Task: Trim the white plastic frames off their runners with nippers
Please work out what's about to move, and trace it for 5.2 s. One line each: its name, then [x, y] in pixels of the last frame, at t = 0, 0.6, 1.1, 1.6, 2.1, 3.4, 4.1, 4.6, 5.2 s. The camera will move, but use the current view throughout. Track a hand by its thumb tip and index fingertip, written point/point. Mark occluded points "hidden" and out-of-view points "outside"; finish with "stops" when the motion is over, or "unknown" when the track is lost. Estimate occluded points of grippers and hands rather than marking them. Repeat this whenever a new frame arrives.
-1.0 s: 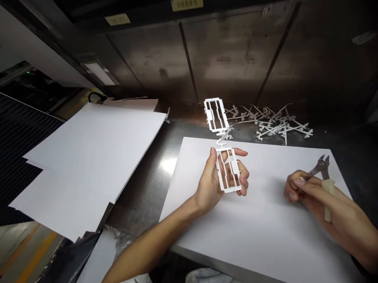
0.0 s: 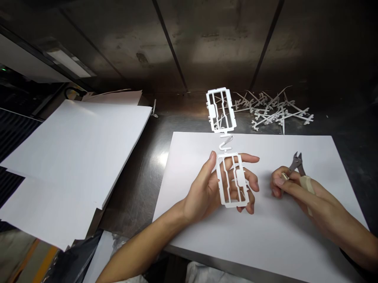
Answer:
nippers with cream handles: [297, 169] [292, 172] [289, 172] [293, 171] [296, 171] [292, 169] [290, 174] [287, 189] [287, 189]
white plastic frame: [233, 180] [237, 185] [237, 187] [226, 179] [229, 168] [234, 175] [233, 169] [240, 176] [240, 181]
white plastic frame with runner: [221, 110] [228, 111] [232, 112] [242, 112] [222, 110] [236, 110] [255, 111] [291, 129] [294, 140]
left hand: [216, 149]/[261, 163] [215, 157]/[264, 172] [218, 156]/[263, 176] [244, 171]/[235, 174] [211, 143]/[245, 154] [213, 147]/[249, 160] [248, 167]/[250, 172] [261, 186]/[258, 190] [262, 185]/[257, 192]
right hand: [275, 177]/[276, 188] [272, 174]/[271, 190] [272, 177]/[268, 189] [273, 175]/[274, 191] [274, 178]/[275, 191] [271, 178]/[268, 183] [273, 176]/[273, 190] [273, 197]/[279, 196] [267, 195]/[283, 201]

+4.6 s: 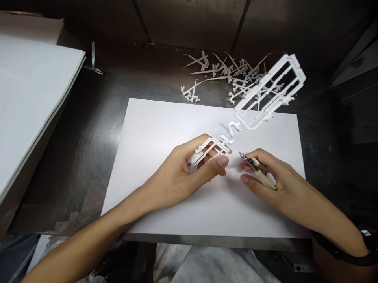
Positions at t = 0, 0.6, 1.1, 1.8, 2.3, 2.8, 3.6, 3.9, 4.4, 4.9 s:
nippers with cream handles: [254, 165] [253, 166] [247, 170] [248, 172] [249, 175] [247, 177] [250, 179] [250, 180] [253, 180] [271, 163]
white plastic frame: [208, 153] [207, 159] [206, 161] [209, 161] [211, 165] [211, 167] [213, 168] [213, 169] [213, 169] [197, 151]
white plastic frame with runner: [270, 92] [272, 105] [273, 106] [274, 122] [270, 135] [264, 140] [260, 143] [258, 145] [266, 144] [224, 119]
left hand: [230, 164]/[226, 169] [231, 162]/[225, 170] [230, 156]/[222, 173] [234, 167]/[224, 177] [231, 170]/[227, 181] [231, 171]/[224, 184] [232, 173]/[225, 183] [234, 173]/[222, 184] [236, 175]/[222, 185] [199, 124]/[219, 150]
right hand: [240, 174]/[245, 173] [235, 173]/[249, 177] [235, 175]/[249, 180] [234, 179]/[247, 188] [233, 184]/[243, 192] [232, 186]/[244, 198] [233, 187]/[246, 201] [232, 188]/[246, 200] [232, 185]/[245, 200] [248, 171]/[266, 183]

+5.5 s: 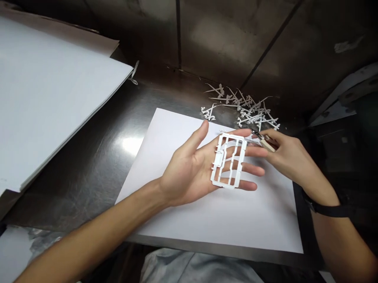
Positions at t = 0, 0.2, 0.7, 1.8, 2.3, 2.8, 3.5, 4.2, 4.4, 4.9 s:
nippers with cream handles: [264, 140] [268, 140] [264, 142] [249, 195] [279, 158] [289, 160] [284, 161] [263, 169] [293, 163] [293, 154]
white plastic frame: [229, 161] [229, 165] [230, 170] [225, 185] [226, 169] [224, 179] [221, 174] [224, 180] stops
white plastic frame with runner: [249, 141] hidden hidden [243, 162] [246, 163] [251, 169] [249, 170] [238, 170] stops
left hand: [212, 119]/[255, 134] [213, 121]/[260, 137] [223, 128]/[259, 137] [249, 159]/[248, 170] [252, 175]/[250, 176] [240, 151]/[250, 173] [238, 151]/[239, 159] [245, 159]/[244, 159] [248, 167]/[246, 159] [235, 149]/[245, 158]
right hand: [255, 143]/[257, 141] [259, 145]/[258, 144] [259, 151]/[260, 149] [247, 173]/[248, 179] [261, 163]/[257, 166] [260, 168]/[262, 173] [258, 169]/[259, 172] [246, 174]/[243, 172] [262, 168]/[258, 168] [266, 163]/[265, 161]

